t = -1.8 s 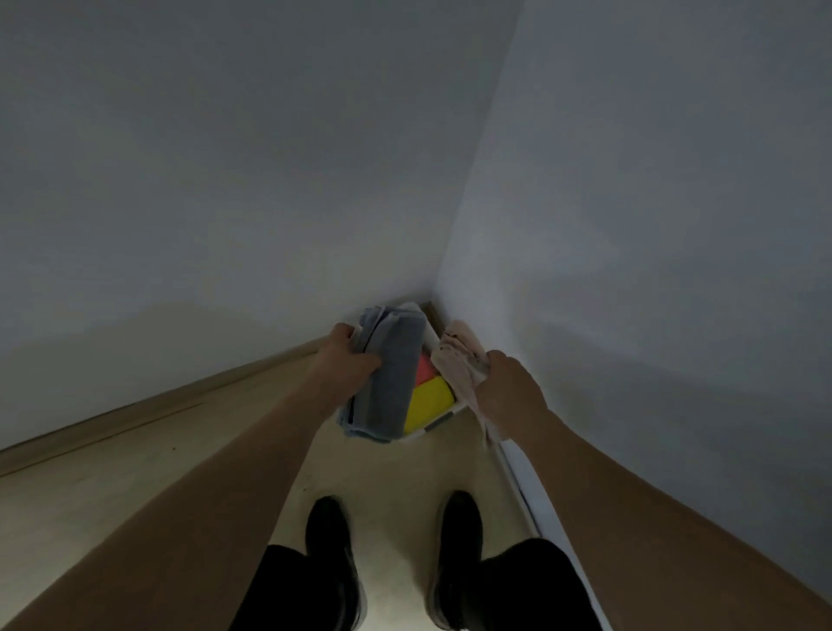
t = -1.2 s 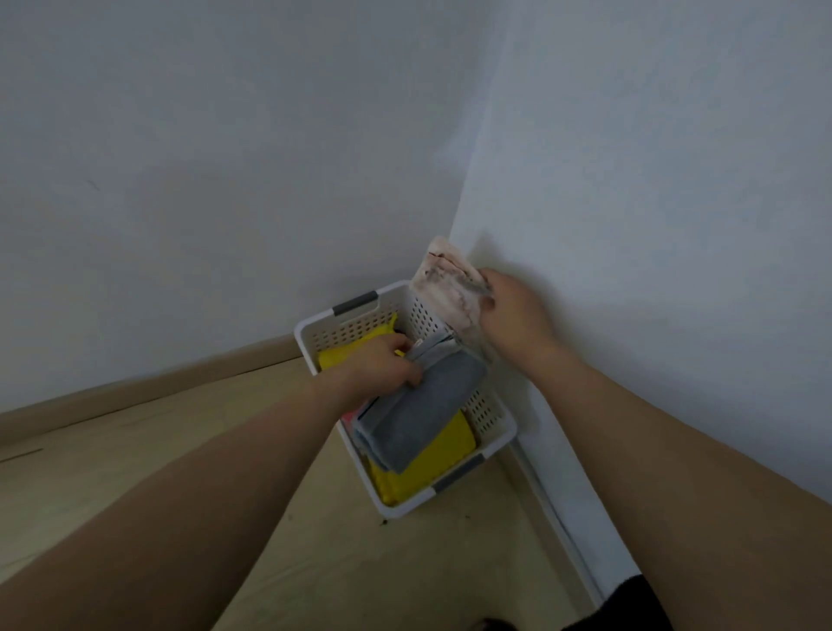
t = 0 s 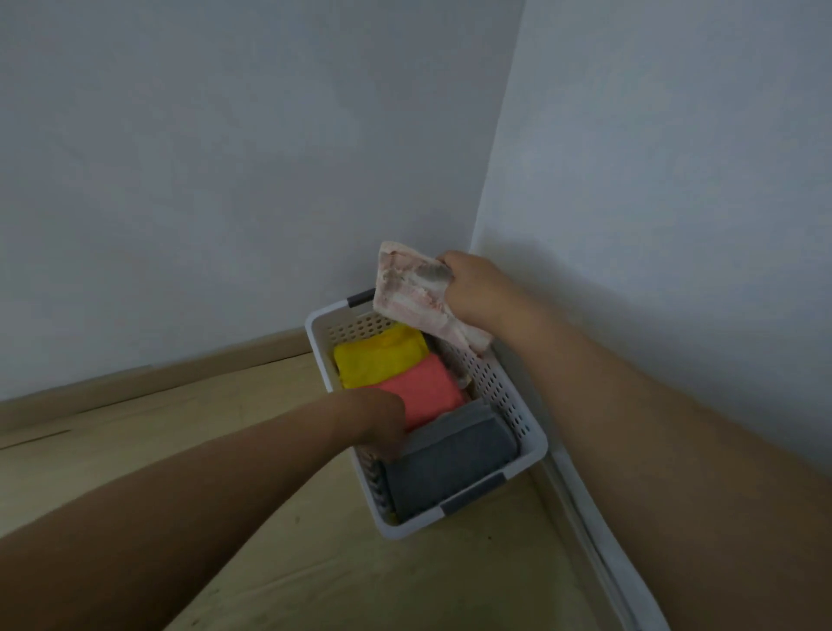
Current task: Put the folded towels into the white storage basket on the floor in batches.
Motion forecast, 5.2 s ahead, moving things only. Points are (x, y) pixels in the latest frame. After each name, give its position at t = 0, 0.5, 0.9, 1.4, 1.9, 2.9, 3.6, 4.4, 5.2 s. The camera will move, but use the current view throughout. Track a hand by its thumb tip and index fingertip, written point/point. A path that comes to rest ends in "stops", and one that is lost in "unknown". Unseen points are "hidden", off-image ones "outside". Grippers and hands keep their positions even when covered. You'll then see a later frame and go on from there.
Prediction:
pale pink patterned towel: (422, 295) (423, 376) (416, 408) (412, 411) (412, 396) stops
left hand: (395, 433)/(384, 429) (324, 377)/(331, 375) (324, 359)/(323, 361) (323, 365)/(330, 359) (293, 293)/(290, 273) unknown
right hand: (440, 282)/(434, 279) (404, 344)/(398, 348) (400, 369)/(389, 369) (398, 381)/(394, 377) (403, 337)/(406, 297) unknown

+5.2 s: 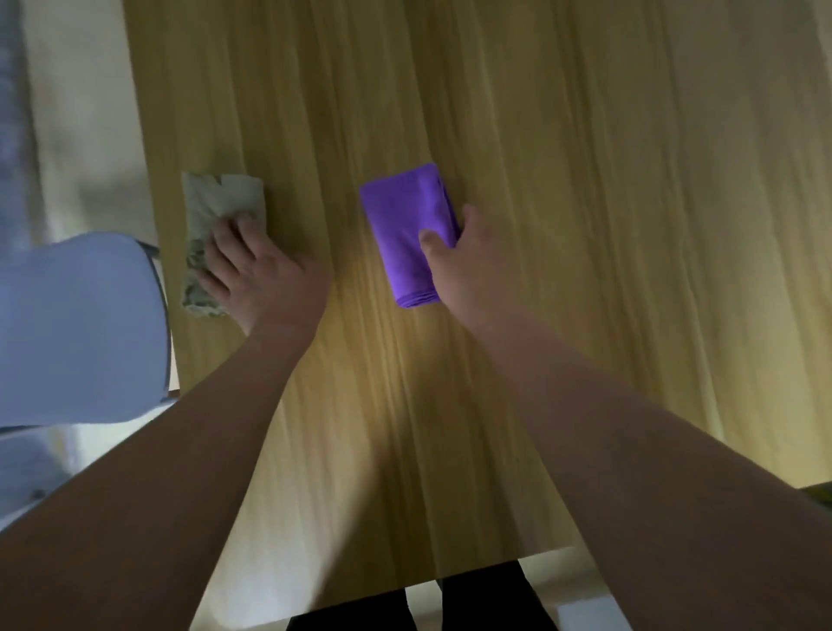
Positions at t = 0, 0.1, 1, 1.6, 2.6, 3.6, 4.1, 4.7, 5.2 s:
gray-green patterned towel: (224, 241) (244, 247) (487, 266) outside outside outside outside (823, 496) outside
folded purple towel: (410, 235) (407, 235) (580, 346) outside outside outside outside (828, 530) outside
left hand: (293, 266)/(243, 223) (318, 280)/(277, 240) (475, 260)/(448, 252) outside outside outside outside outside/(825, 489) outside
right hand: (425, 233)/(454, 224) (415, 229)/(442, 223) (581, 338)/(577, 331) outside outside outside (827, 517)/(830, 520) (828, 522)/(812, 516) outside/(820, 514)

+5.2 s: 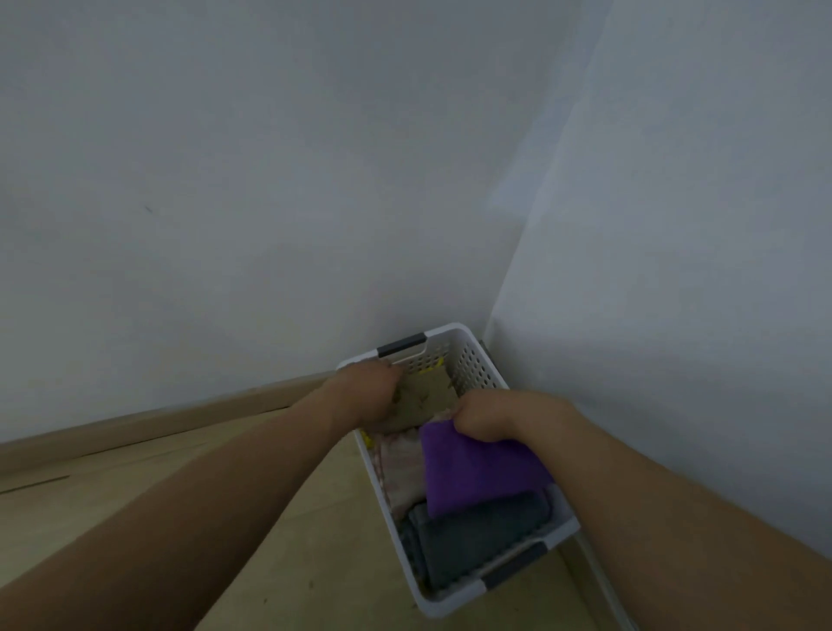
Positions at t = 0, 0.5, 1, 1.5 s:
gray-green patterned towel: (416, 398) (362, 399) hidden hidden
folded purple towel: (481, 464) (424, 409) (403, 401) (408, 399)
left hand: (389, 391)/(390, 376) (305, 388)/(321, 369) (316, 409)/(331, 385) (320, 402)/(330, 385)
right hand: (463, 416)/(460, 430) (406, 369)/(407, 380) (391, 373)/(387, 365) (406, 376)/(414, 372)

